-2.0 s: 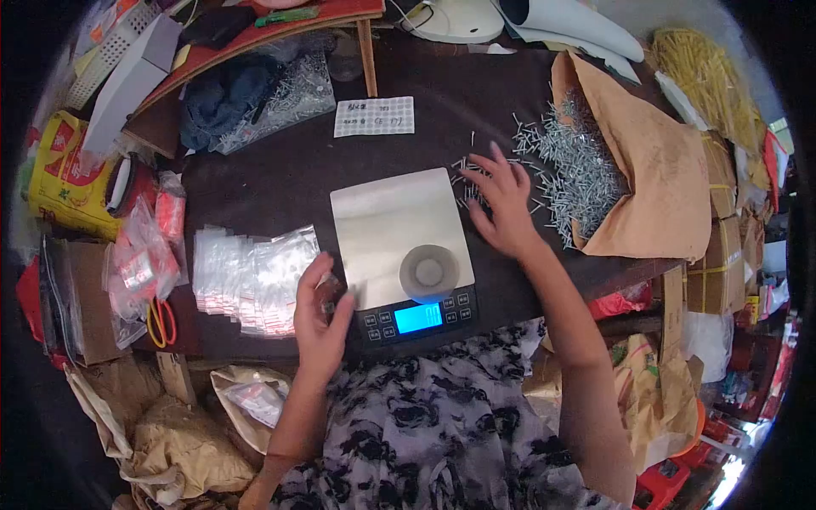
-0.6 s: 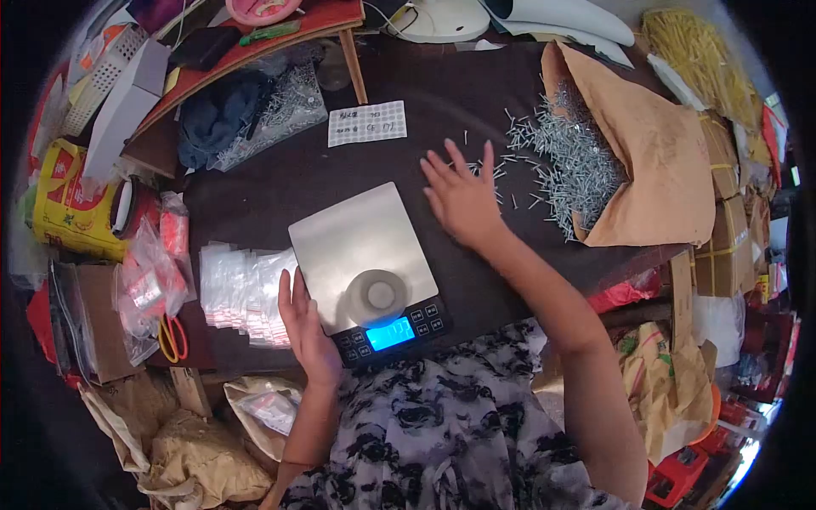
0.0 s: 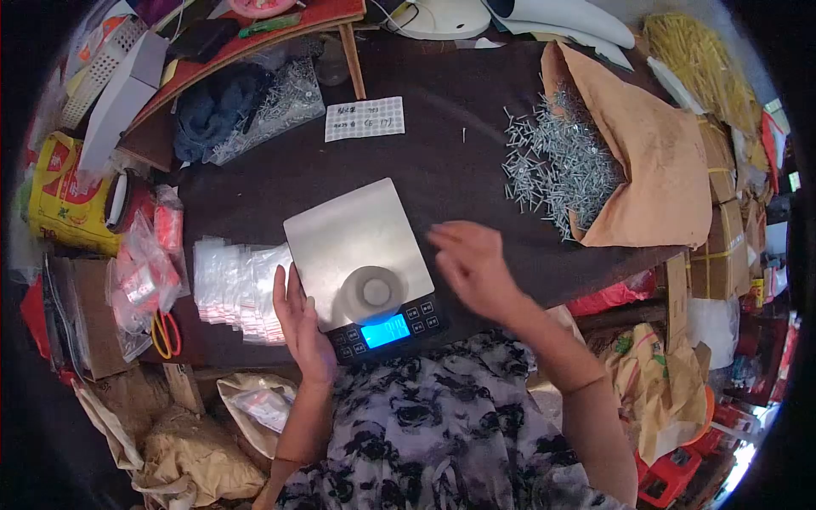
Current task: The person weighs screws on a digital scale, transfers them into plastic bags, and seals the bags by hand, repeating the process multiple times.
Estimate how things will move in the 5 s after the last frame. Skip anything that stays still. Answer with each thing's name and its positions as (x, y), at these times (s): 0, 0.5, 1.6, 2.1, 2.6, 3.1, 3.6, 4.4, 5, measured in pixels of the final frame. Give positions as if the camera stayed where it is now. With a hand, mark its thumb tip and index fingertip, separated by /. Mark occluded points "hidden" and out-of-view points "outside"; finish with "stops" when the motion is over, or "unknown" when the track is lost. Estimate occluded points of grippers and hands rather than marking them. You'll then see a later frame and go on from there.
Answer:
digital scale: (363, 266) (402, 255) (398, 260) stops
small translucent cup: (372, 293) (372, 293) (372, 293) (419, 270) (404, 247) stops
small clear zip bag: hidden hidden (295, 269) (294, 283) (294, 283) (293, 271) (304, 281) (289, 277) (363, 320)
handful of silver screws: hidden hidden (534, 167) (491, 188) (400, 251) stops
left hand: (307, 303)/(279, 268) (351, 290)/(320, 246) (317, 302)/(318, 286) (431, 300)/(392, 228) (404, 280)/(355, 210) (310, 294)/(308, 280) (318, 299)/(314, 292) (288, 296)/(289, 288) (353, 335)/(357, 323)
right hand: (442, 263)/(437, 236) (467, 259)/(460, 226) (534, 175)/(529, 161) (495, 186)/(483, 168) (452, 223)/(443, 204) (494, 229)/(491, 216) (438, 251)/(429, 222) (536, 191)/(538, 176) (424, 288)/(414, 257)

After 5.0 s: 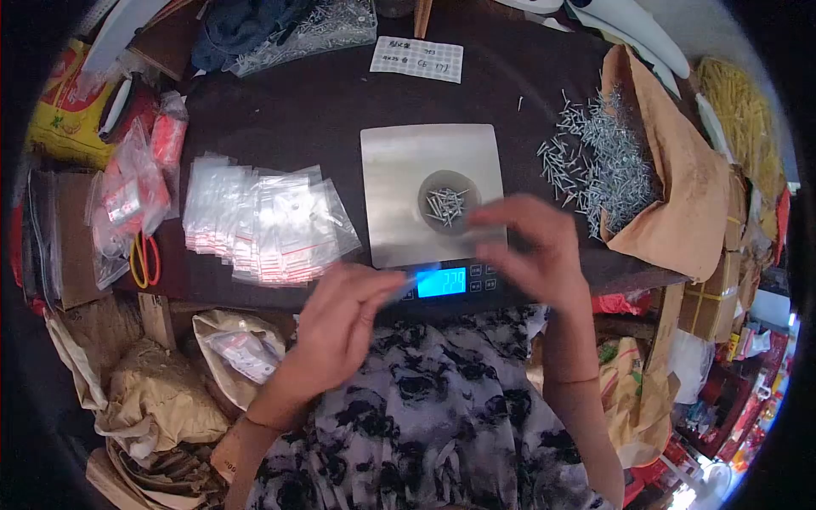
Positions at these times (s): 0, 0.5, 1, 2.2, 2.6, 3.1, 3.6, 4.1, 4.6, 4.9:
small translucent cup: (449, 201) (449, 201) (449, 201) (477, 217) (468, 207) stops
small clear zip bag: (411, 280) (455, 339) (401, 301) (431, 275) (449, 301) (445, 311) (506, 325) hidden hidden hidden
handful of silver screws: (446, 207) (446, 207) (446, 207) hidden (438, 310) (474, 320) (503, 327) hidden hidden hidden
left hand: (380, 294)/(389, 280) (444, 375)/(438, 363) (405, 343)/(370, 338) (422, 315)/(427, 301) (422, 328)/(431, 315) (440, 327)/(436, 319) (396, 300)/(384, 290) (335, 252)/(335, 230) (333, 240)/(337, 226) (324, 241)/(321, 229)
right hand: (472, 254)/(469, 217) (477, 361)/(481, 356) (536, 231)/(537, 227) (478, 259)/(473, 187) (477, 300)/(485, 281) (445, 329)/(459, 312) (533, 317)/(546, 321) (544, 185)/(565, 151) (559, 128)/(577, 122) (574, 130)/(588, 132)

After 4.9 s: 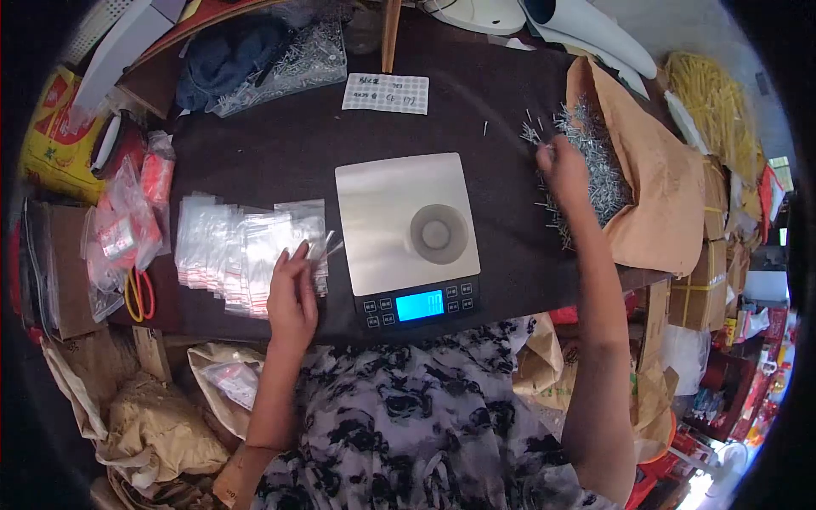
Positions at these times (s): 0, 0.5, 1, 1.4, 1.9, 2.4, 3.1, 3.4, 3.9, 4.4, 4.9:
small translucent cup: (439, 233) (439, 233) (439, 233) (439, 233) (422, 240) (429, 240) (429, 240) (429, 240) (429, 240) (435, 238) (438, 217)
small clear zip bag: (324, 247) (322, 245) (323, 247) (291, 236) (313, 251) (326, 254) (412, 318) (350, 286) (374, 284) (404, 285) (406, 282)
handful of silver screws: (548, 150) (533, 165) (427, 239) (421, 241) (421, 241) (421, 241) (421, 241) (421, 241) (421, 241) (437, 231) (396, 282)
left hand: (308, 273)/(304, 262) (308, 271)/(303, 261) (300, 268)/(302, 258) (258, 270)/(260, 248) (274, 281)/(279, 260) (285, 284)/(294, 265) (414, 326)/(395, 320) (361, 301)/(333, 326) (371, 311)/(356, 316) (402, 313)/(402, 302) (408, 313)/(413, 299)
right hand: (539, 147)/(553, 148) (541, 138)/(530, 148) (439, 190)/(442, 209) (518, 158)/(500, 178) (423, 242)/(417, 226) (464, 206)/(463, 207) (419, 303)/(423, 299) (441, 237)/(441, 224) (490, 211)/(472, 201) (462, 228)/(445, 194) (468, 210)/(452, 181)

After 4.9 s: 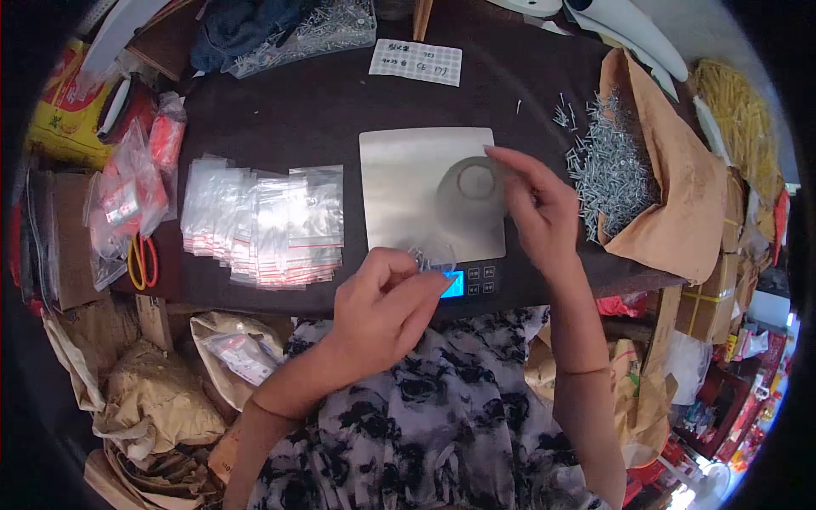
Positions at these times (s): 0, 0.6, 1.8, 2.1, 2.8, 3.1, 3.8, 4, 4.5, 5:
small translucent cup: (469, 194) (445, 195) stops
small clear zip bag: (432, 261) (413, 287) (465, 330) (455, 334) (466, 366) (506, 350) hidden hidden hidden hidden
small clear zip bag: hidden hidden hidden (320, 211) (320, 211) (320, 211) (312, 203) (321, 196) (367, 251) (379, 277)
handful of silver screws: (422, 260) (412, 289) (461, 332) (453, 338) (467, 373) hidden hidden hidden hidden hidden
left hand: (431, 295)/(439, 280) (411, 326)/(418, 318) (439, 360)/(450, 353) (428, 367)/(433, 354) (442, 379)/(443, 372) (377, 301)/(383, 288) (285, 232)/(291, 213) (280, 233)/(290, 211) (320, 266)/(335, 243) (342, 283)/(352, 270)
right hand: (503, 189)/(489, 157) (499, 192)/(499, 168) (492, 221)/(490, 194) (489, 347)/(492, 332) (469, 395)/(487, 380) (523, 361)/(536, 356) (587, 192)/(591, 178) (583, 183)/(586, 165) (507, 186)/(501, 153) (515, 189)/(505, 148)

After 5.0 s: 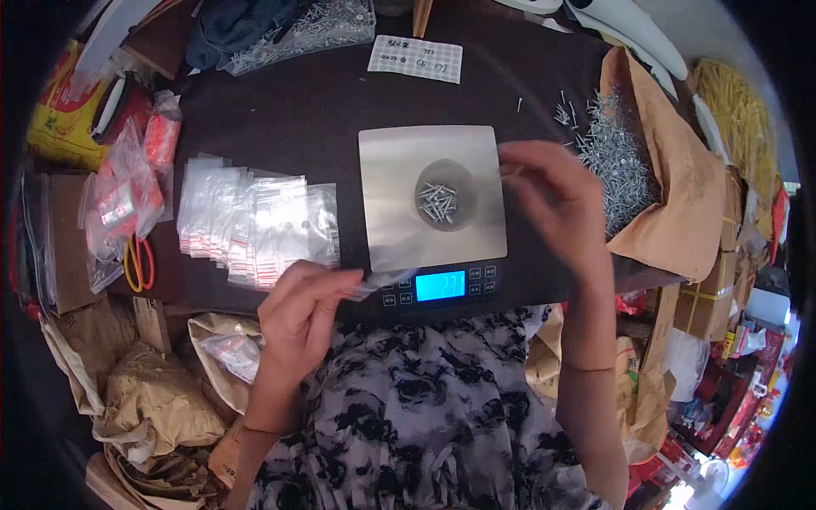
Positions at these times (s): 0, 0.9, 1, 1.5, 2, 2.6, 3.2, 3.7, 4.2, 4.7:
small translucent cup: (445, 195) (445, 195) (448, 196) (479, 274) (466, 217) (472, 209) stops
small clear zip bag: (383, 280) (406, 316) (402, 302) (435, 287) (435, 288) (443, 317) (504, 319) hidden hidden hidden
handful of silver screws: (437, 203) (437, 203) (438, 203) (480, 268) (422, 291) (431, 322) (496, 316) hidden hidden hidden
left hand: (343, 286)/(353, 273) (408, 351)/(377, 362) (405, 342)/(375, 346) (432, 323)/(435, 309) (427, 313)/(431, 301) (441, 334)/(448, 316) (387, 315)/(369, 310) (316, 241)/(314, 208) stops
right hand: (518, 188)/(509, 148) (465, 261)/(473, 221) (447, 230)/(471, 172) (480, 308)/(451, 251) (463, 256)/(476, 174) (459, 330)/(473, 315) (526, 337)/(550, 330) (602, 219)/(607, 208) (625, 140)/(641, 150) (609, 144)/(629, 138)

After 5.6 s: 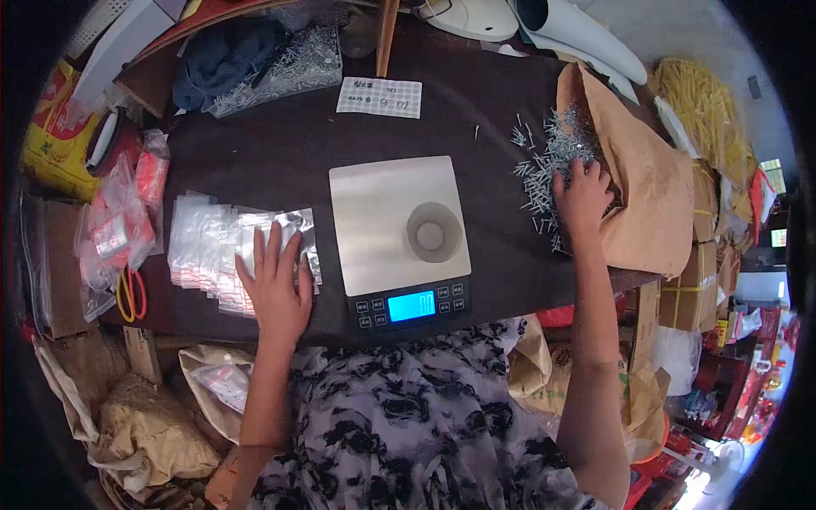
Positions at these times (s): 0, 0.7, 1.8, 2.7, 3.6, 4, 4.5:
small clear zip bag: (298, 246) (298, 246) (298, 246) (304, 257) (300, 257) (307, 258) (338, 320)
handful of silver screws: hidden hidden (523, 147) (423, 240) stops
left hand: (298, 266)/(296, 236) (297, 266)/(296, 236) (299, 270)/(294, 236) (294, 286)/(297, 271) (291, 287)/(292, 275) (277, 287)/(286, 261) (354, 340)/(333, 335)
right hand: (557, 175)/(577, 162) (554, 177)/(573, 161) (508, 145)/(521, 141) (540, 199)/(544, 184) (529, 185)/(529, 174) (514, 192)/(512, 185) (510, 225)/(516, 218)

